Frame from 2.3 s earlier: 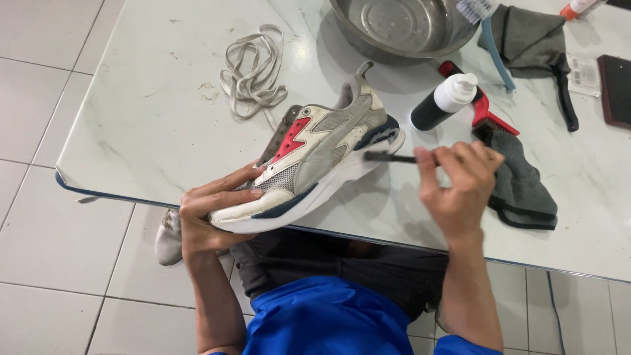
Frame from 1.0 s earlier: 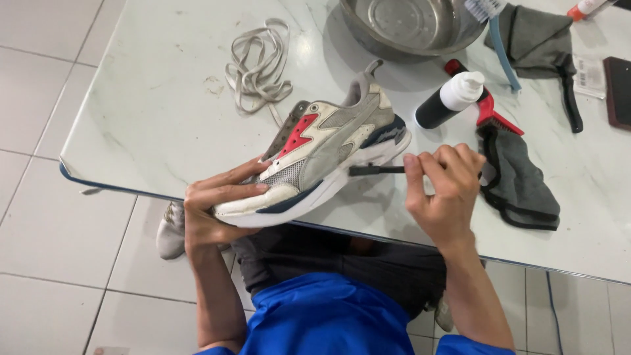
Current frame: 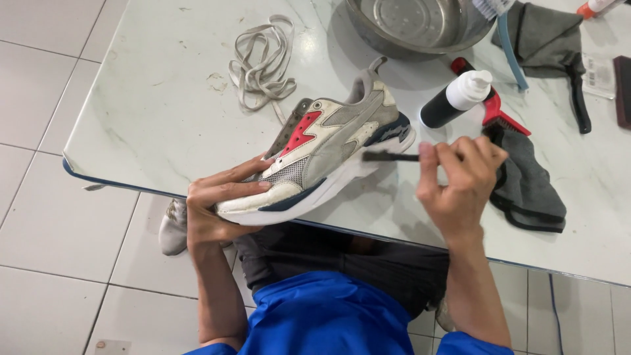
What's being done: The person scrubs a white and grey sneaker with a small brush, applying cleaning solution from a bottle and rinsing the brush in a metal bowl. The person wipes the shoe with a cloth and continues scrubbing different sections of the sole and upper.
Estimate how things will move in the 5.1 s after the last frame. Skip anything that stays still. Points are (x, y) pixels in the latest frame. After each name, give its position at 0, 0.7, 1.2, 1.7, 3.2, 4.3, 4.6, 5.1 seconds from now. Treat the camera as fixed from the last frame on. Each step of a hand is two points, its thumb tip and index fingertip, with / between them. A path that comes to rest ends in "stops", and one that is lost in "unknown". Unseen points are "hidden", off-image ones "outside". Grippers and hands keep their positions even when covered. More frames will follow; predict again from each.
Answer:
small black brush: (419, 158) (429, 143) (405, 158) (445, 140) outside (460, 4) (477, 16) (502, 96)
right hand: (425, 143)/(432, 169) (429, 133)/(438, 157) (408, 143)/(416, 162) (445, 128)/(450, 154) outside (486, 2)/outside (507, 27)/(484, 18) (510, 104)/(513, 89)

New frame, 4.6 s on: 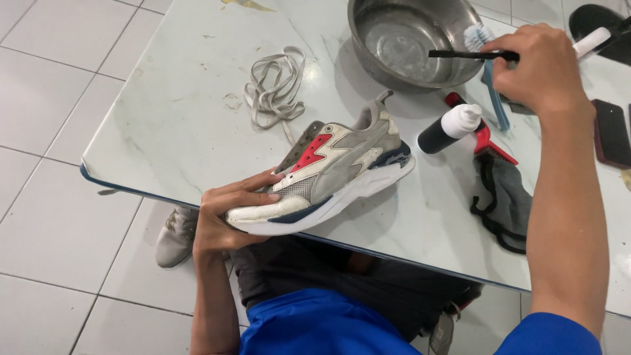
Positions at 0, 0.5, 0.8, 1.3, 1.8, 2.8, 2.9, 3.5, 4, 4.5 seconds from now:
small black brush: (476, 55) (500, 124) (456, 170) (421, 175) (399, 182) (426, 176) (450, 167) (448, 168) (433, 167) (439, 159)
right hand: (503, 66)/(482, 57) (508, 132)/(510, 119) (456, 177)/(453, 166) (436, 171)/(427, 168) (416, 178)/(408, 175) (439, 175)/(430, 172) (456, 172)/(446, 164) (458, 167)/(449, 163) (441, 170)/(431, 164) (446, 161)/(435, 158)

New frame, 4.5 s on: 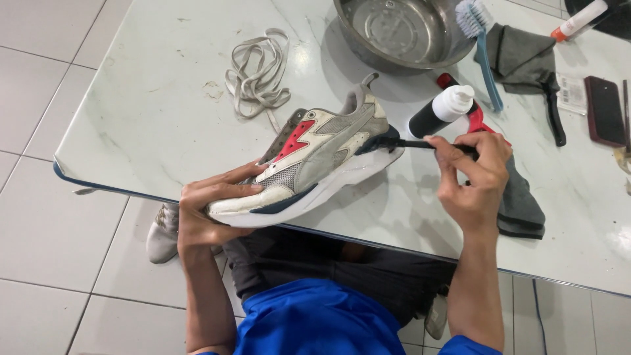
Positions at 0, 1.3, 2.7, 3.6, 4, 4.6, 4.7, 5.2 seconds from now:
small black brush: (428, 145) (405, 165) (402, 193) (422, 176) (433, 158) (420, 159) (381, 178) (411, 158)
right hand: (435, 147)/(423, 144) (423, 165)/(406, 162) (424, 194)/(401, 193) (432, 179)/(423, 174) (432, 163)/(426, 157) (427, 163)/(416, 160) (405, 170)/(392, 170) (421, 160)/(408, 159)

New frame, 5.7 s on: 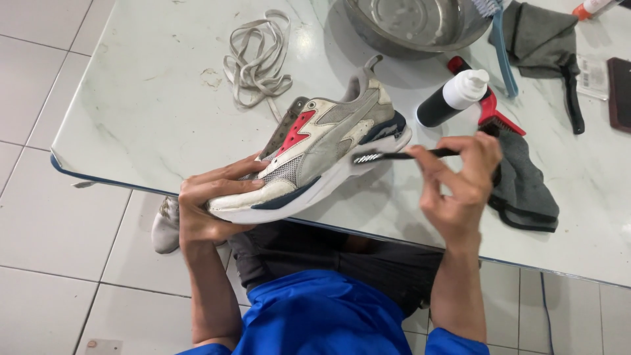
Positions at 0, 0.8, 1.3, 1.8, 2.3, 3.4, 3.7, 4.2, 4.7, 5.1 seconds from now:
small black brush: (408, 155) (438, 151) (438, 146) (365, 180) (439, 144) (524, 25) (457, 13) (477, 7) outside (556, 14)
right hand: (427, 152)/(412, 152) (448, 149)/(435, 145) (449, 148)/(436, 145) (409, 165)/(392, 163) (439, 148)/(421, 143) (530, 48)/(528, 26) (473, 16)/(465, 10) (492, 12)/(486, 7) (563, 8)/outside (554, 35)/(555, 22)

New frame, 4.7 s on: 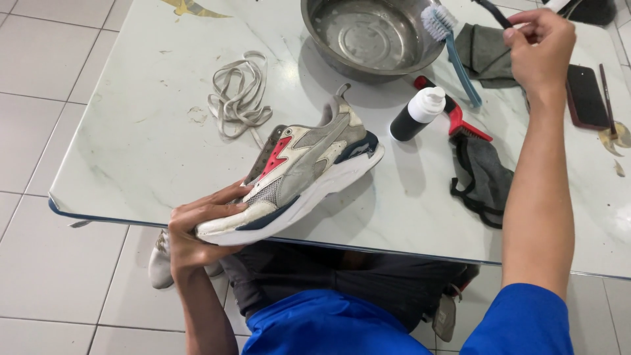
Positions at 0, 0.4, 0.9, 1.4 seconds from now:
small black brush: (501, 19) (502, 34) (498, 81) (498, 81)
dark grey cloth with black trim: (481, 177) (481, 177) (481, 177) (454, 192)
right hand: (510, 28)/(508, 19) (508, 50)/(507, 39) (512, 92)/(523, 82) (453, 188)/(460, 180)

